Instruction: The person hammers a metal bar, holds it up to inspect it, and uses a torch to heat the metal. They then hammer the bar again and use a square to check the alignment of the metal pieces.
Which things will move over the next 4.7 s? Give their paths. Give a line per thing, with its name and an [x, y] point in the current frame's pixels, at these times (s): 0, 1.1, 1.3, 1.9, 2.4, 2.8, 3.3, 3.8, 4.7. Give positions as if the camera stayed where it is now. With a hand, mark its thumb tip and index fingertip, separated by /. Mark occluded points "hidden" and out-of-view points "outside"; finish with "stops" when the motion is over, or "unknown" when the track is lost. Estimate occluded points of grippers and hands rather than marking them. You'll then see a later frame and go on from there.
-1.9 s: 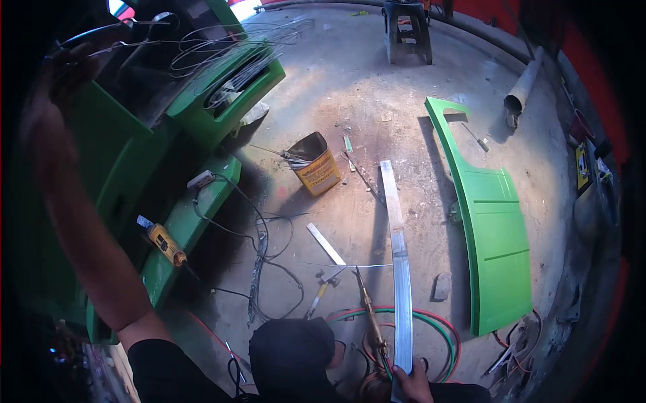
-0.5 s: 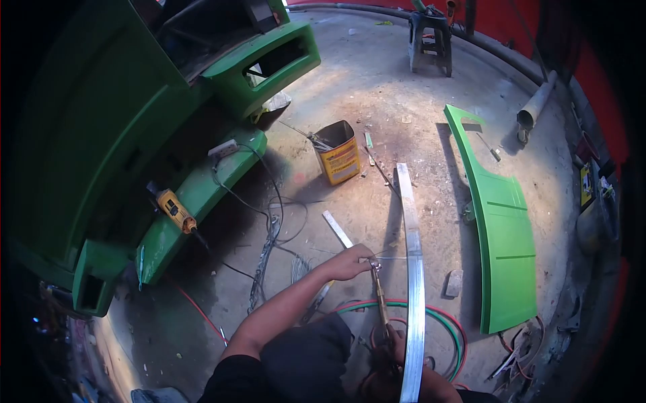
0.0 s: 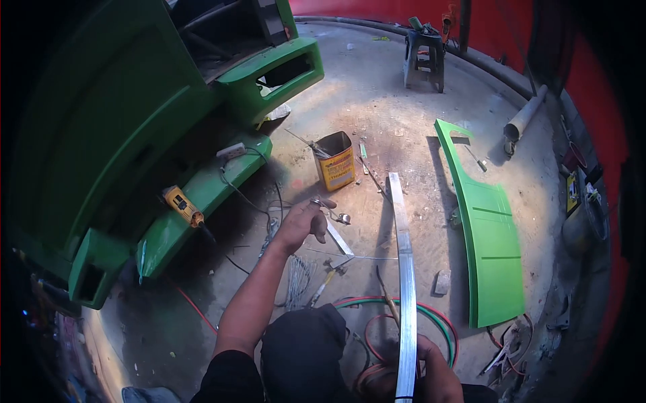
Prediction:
brass gas torch: [392, 307] [522, 281] [479, 268] [462, 276] [451, 274] [448, 279] [454, 277] [459, 278] [464, 259]
wire flint striker: [331, 212] [437, 152] [440, 248] [430, 230] [417, 223] [407, 219] [410, 214] [418, 217] [367, 288]
left hand: [320, 200]/[335, 205] [443, 238]/[442, 172] [459, 248]/[469, 247] [444, 240]/[448, 240] [419, 240]/[417, 227] [410, 232]/[409, 240] [402, 213]/[414, 218] [406, 212]/[421, 223] [343, 273]/[330, 263]
right hand: [403, 329]/[399, 333] [528, 329]/[513, 304] [457, 344]/[488, 300] [447, 337]/[466, 294] [443, 345]/[458, 301] [440, 350]/[455, 304] [445, 347]/[457, 305] [450, 342]/[459, 304] [464, 313]/[471, 287]

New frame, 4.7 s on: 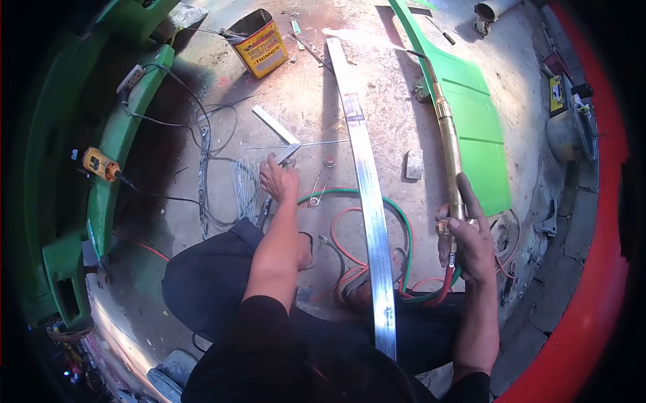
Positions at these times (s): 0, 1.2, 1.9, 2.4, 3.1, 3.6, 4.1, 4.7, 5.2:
brass gas torch: [448, 141] [413, 161] stops
bundle of thin filler wire: [244, 191] [224, 129] [228, 132] [227, 139] [229, 137] [232, 133] stops
left hand: [290, 167]/[273, 159] [235, 135]/[251, 114] [240, 127]/[254, 116] [236, 127]/[249, 117] [237, 125]/[251, 115] stops
right hand: [452, 222]/[457, 180] [424, 210]/[428, 184] [426, 217]/[430, 185] [423, 222]/[428, 185] [423, 221]/[426, 186] [426, 208]/[429, 185] stops

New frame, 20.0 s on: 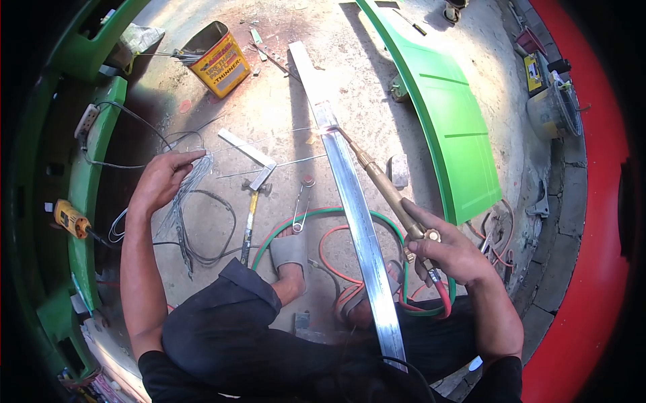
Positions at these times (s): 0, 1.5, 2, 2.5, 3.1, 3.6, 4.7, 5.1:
long silver metal bar: [351, 195] [351, 195] [351, 195] [351, 195] [355, 220] [350, 229] [356, 212] [356, 212]
brass gas torch: [386, 187] [381, 186] [382, 186] [446, 170] [480, 200] [472, 220] [408, 198] [403, 196]
bundle of thin filler wire: hidden [178, 186] [179, 185] [219, 223] [228, 213] stops
yellow-handled hammer: [250, 216] [250, 216] [250, 216] [250, 216] [250, 216] [250, 216] [251, 211] [281, 206]
right hand: [411, 248]/[405, 206] [408, 246]/[402, 204] [409, 247]/[402, 205] [462, 223]/[456, 189] [473, 246]/[463, 213] [466, 251]/[461, 215] [435, 204]/[422, 227] [425, 217]/[431, 224]

